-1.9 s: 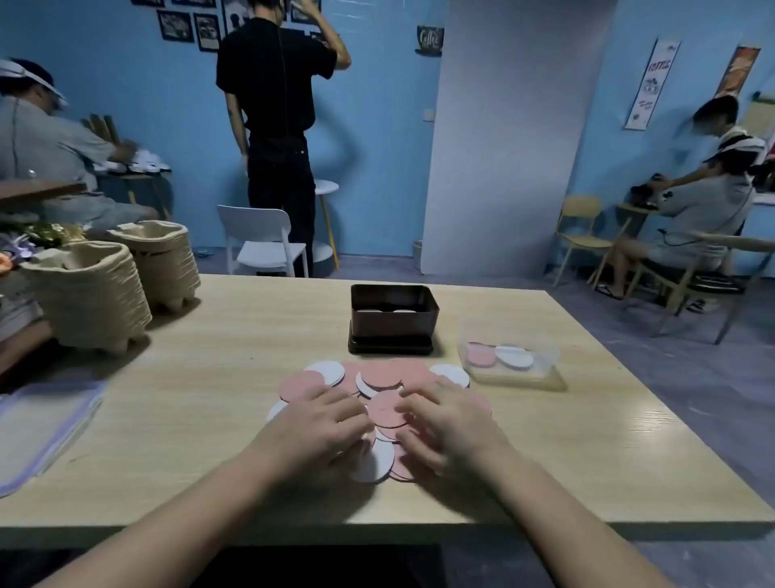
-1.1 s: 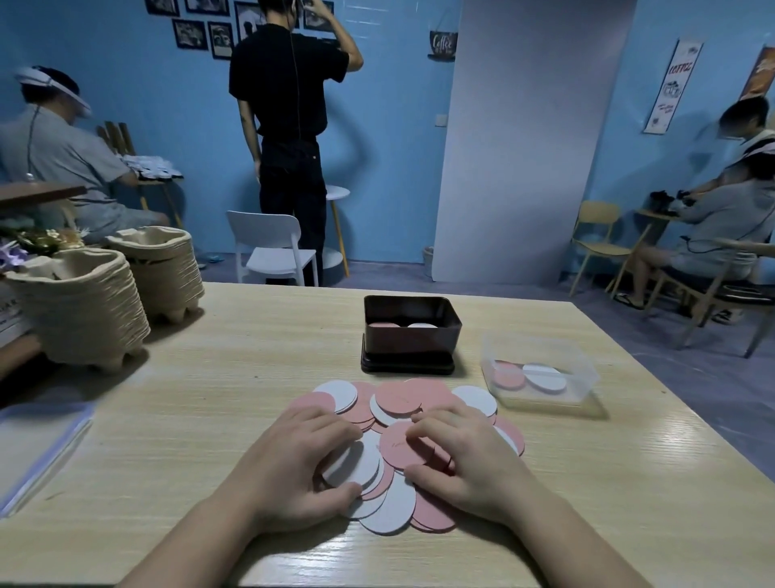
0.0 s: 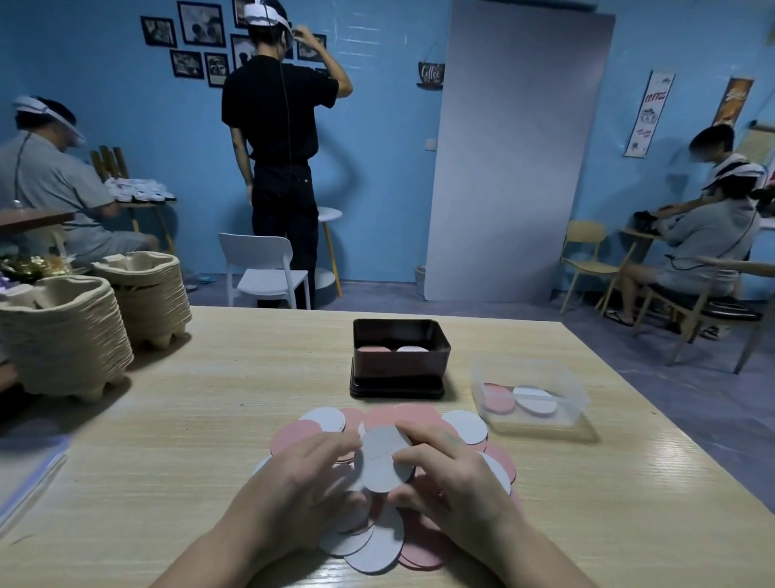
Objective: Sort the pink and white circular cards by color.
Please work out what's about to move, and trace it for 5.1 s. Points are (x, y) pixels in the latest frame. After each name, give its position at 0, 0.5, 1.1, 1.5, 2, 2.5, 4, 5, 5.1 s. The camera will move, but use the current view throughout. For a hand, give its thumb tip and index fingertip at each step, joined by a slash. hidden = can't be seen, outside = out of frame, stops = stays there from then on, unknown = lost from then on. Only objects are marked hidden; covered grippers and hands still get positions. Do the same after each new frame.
white circular card: (384, 458) (380, 462) (384, 459) (392, 463) (399, 455) hidden hidden hidden hidden
white circular card: hidden (342, 502) (342, 502) (336, 496) (357, 457) (372, 459) (345, 470) (363, 452) (366, 452)
pink circular card: (295, 439) (295, 439) (295, 439) (295, 439) (295, 439) (295, 439) (295, 439) (312, 452) (315, 454)
left hand: (364, 494)/(361, 454) (352, 474)/(360, 464) (347, 478)/(352, 457) (332, 530)/(345, 477) (367, 494)/(357, 448) (356, 484)/(354, 450) (285, 483)/(278, 469) (310, 488)/(306, 457) (307, 486)/(306, 455)
right hand: (391, 485)/(402, 461) (379, 502)/(396, 469) (381, 488)/(394, 455) (386, 497)/(399, 464) (388, 492)/(398, 450) (374, 491)/(387, 457) (347, 505)/(360, 469) (364, 490)/(389, 472) (366, 490)/(392, 471)

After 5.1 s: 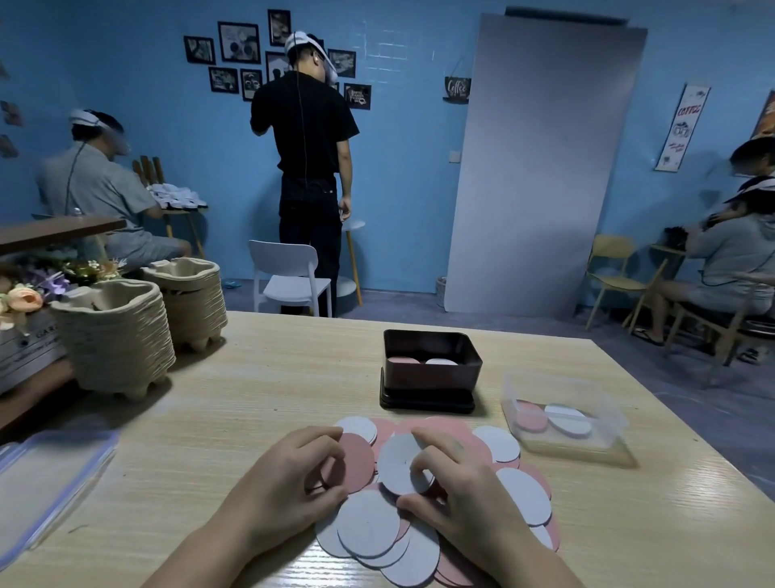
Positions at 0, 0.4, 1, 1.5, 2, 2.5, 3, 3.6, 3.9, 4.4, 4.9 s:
pink circular card: (349, 463) (352, 447) (391, 464) (385, 467) (383, 460) (387, 462) hidden hidden hidden hidden hidden
white circular card: hidden hidden hidden hidden (312, 466) (328, 457) (381, 463) (388, 460) (401, 441) (406, 444) (411, 442)
left hand: (342, 494)/(341, 464) (351, 478)/(331, 463) (364, 488)/(371, 468) (362, 483)/(370, 470) (319, 483)/(319, 440) (331, 488)/(318, 451) (376, 496)/(373, 446) (364, 481)/(362, 462) (358, 447)/(353, 427) (360, 451)/(352, 401) (368, 467)/(365, 424)
right hand: (400, 502)/(426, 485) (397, 500)/(418, 476) (387, 497)/(405, 473) (389, 499)/(406, 480) (380, 495)/(402, 468) (385, 493)/(409, 476) (378, 492)/(401, 470) (387, 498)/(400, 462) (395, 475)/(417, 448) (400, 480)/(419, 450) (403, 475)/(423, 448)

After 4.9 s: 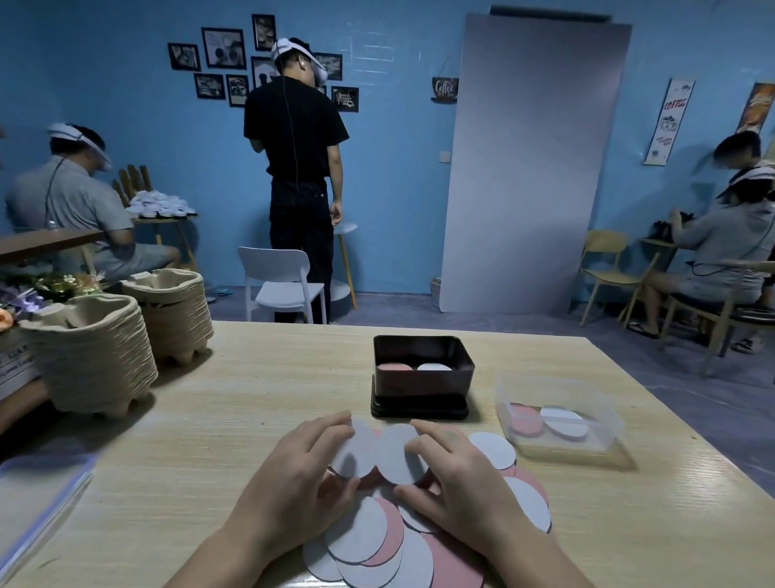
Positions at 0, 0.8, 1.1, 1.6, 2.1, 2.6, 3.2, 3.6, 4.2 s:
white circular card: (352, 450) (391, 459) (393, 462) (397, 462) (406, 458) hidden hidden hidden hidden
white circular card: hidden (347, 445) (347, 445) (345, 451) (363, 452) (390, 460) (393, 467) (370, 466) (377, 470)
pink circular card: hidden hidden hidden hidden hidden hidden hidden (302, 492) (319, 468)
left hand: (357, 482)/(353, 436) (369, 480)/(369, 446) (363, 483)/(369, 456) (352, 469)/(343, 460) (365, 485)/(353, 455) (374, 492)/(367, 455) (362, 482)/(367, 464) (312, 509)/(309, 477) (320, 500)/(309, 466)
right hand: (394, 490)/(415, 460) (387, 492)/(407, 463) (389, 500)/(409, 466) (388, 495)/(414, 466) (394, 491)/(420, 466) (391, 493)/(408, 464) (389, 507)/(406, 469) (370, 509)/(392, 472) (371, 508)/(398, 478)

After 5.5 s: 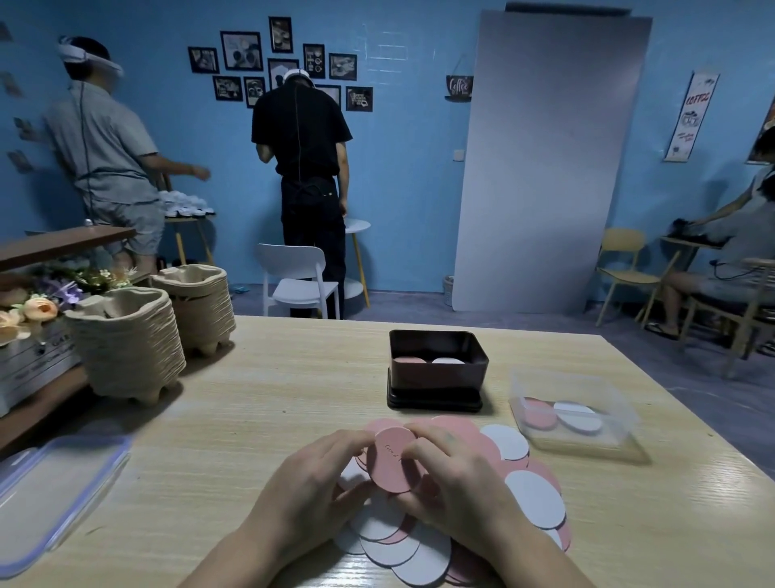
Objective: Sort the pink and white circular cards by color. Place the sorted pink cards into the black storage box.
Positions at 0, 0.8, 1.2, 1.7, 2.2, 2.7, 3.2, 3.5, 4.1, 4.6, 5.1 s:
pink circular card: (395, 459) (430, 476) hidden hidden hidden hidden hidden hidden hidden hidden hidden
white circular card: (377, 513) (373, 480) (419, 479) (423, 479) (433, 474) (436, 470) (434, 472) (439, 480) hidden hidden hidden
pink circular card: hidden (387, 515) (386, 514) (384, 512) (382, 511) (380, 513) (377, 481) (412, 478) (427, 475) (435, 431) (432, 363)
left hand: (370, 486)/(379, 442) (380, 514)/(370, 459) (432, 516)/(415, 462) (407, 508)/(407, 464) (398, 547)/(393, 480) (392, 534)/(384, 478) (391, 508)/(378, 456) (420, 505)/(408, 464) (406, 505)/(420, 465) (417, 457)/(429, 416) (404, 387)/(409, 351)
right hand: (396, 486)/(412, 463) (421, 515)/(447, 486) (411, 520)/(436, 482) (412, 519)/(439, 485) (422, 518)/(455, 486) (427, 514)/(458, 485) (425, 514)/(454, 483) (417, 518)/(438, 474) (415, 508)/(434, 474) (433, 467)/(451, 440) (436, 385)/(440, 359)

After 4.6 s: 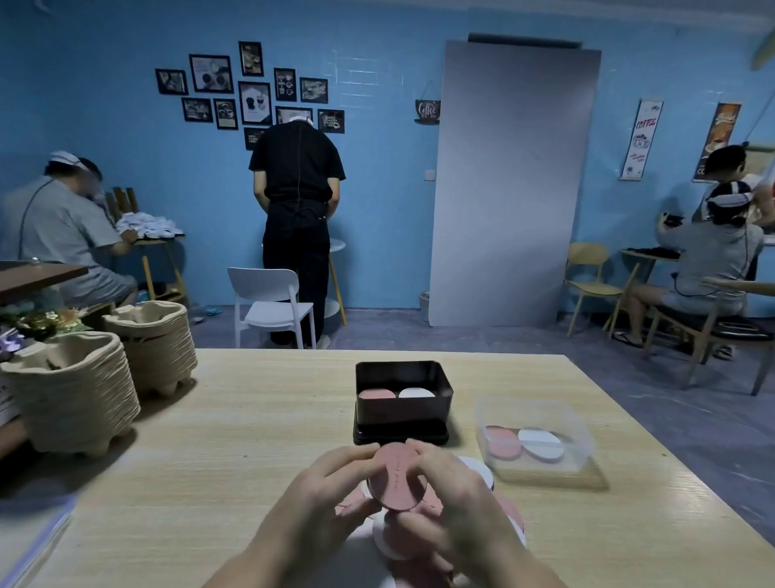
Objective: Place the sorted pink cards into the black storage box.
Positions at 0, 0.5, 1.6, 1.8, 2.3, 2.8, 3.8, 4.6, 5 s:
pink circular card: (396, 475) (395, 400) (380, 393) stops
pink circular card: hidden (392, 475) (392, 475) (392, 475) (392, 475) (392, 475) (416, 511) (440, 496) (430, 501)
white circular card: hidden hidden hidden hidden hidden hidden (396, 536) (404, 534) (378, 511)
left hand: (379, 503)/(389, 461) (366, 427)/(372, 389) (359, 419)/(368, 391) (358, 418)/(367, 391) (357, 414)/(369, 389) (350, 440)/(356, 417) (353, 533)/(351, 522) (412, 572)/(395, 518) (381, 545)/(373, 492)
right hand: (393, 514)/(411, 484) (399, 424)/(402, 396) (389, 370)/(405, 380) (388, 370)/(409, 390) (381, 403)/(395, 398) (392, 430)/(395, 409) (414, 547)/(417, 505) (436, 529)/(452, 503) (422, 540)/(432, 499)

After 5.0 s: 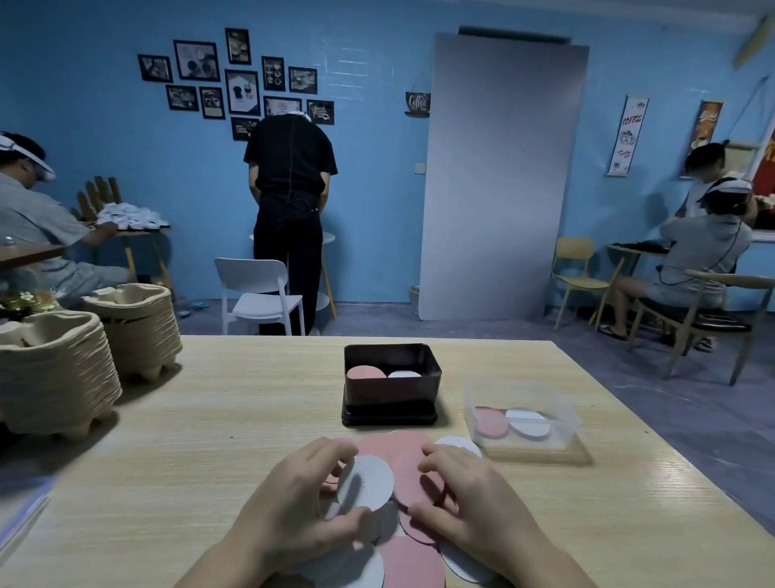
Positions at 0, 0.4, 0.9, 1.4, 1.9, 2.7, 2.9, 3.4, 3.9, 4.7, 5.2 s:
white circular card: (366, 484) (377, 482) (386, 474) (398, 468) (435, 437) (439, 442) (434, 442) (408, 458) (427, 457) hidden hidden
pink circular card: hidden hidden hidden hidden hidden hidden hidden (374, 452) (382, 451) (371, 469) (380, 469)
left hand: (369, 517)/(361, 465) (372, 503)/(368, 465) (360, 501)/(361, 484) (363, 467)/(366, 446) (397, 414)/(401, 396) (392, 413)/(398, 394) (379, 433)/(388, 416) (345, 481)/(350, 459) (383, 468)/(372, 461) (367, 496)/(356, 471) (356, 491)/(362, 465)
right hand: (410, 512)/(420, 473) (372, 512)/(379, 474) (383, 516)/(397, 486) (397, 501)/(416, 481) (435, 468)/(448, 449) (439, 474)/(449, 451) (433, 474)/(441, 445) (402, 488)/(420, 467) (424, 490)/(444, 470) (368, 497)/(378, 458) (377, 501)/(386, 470)

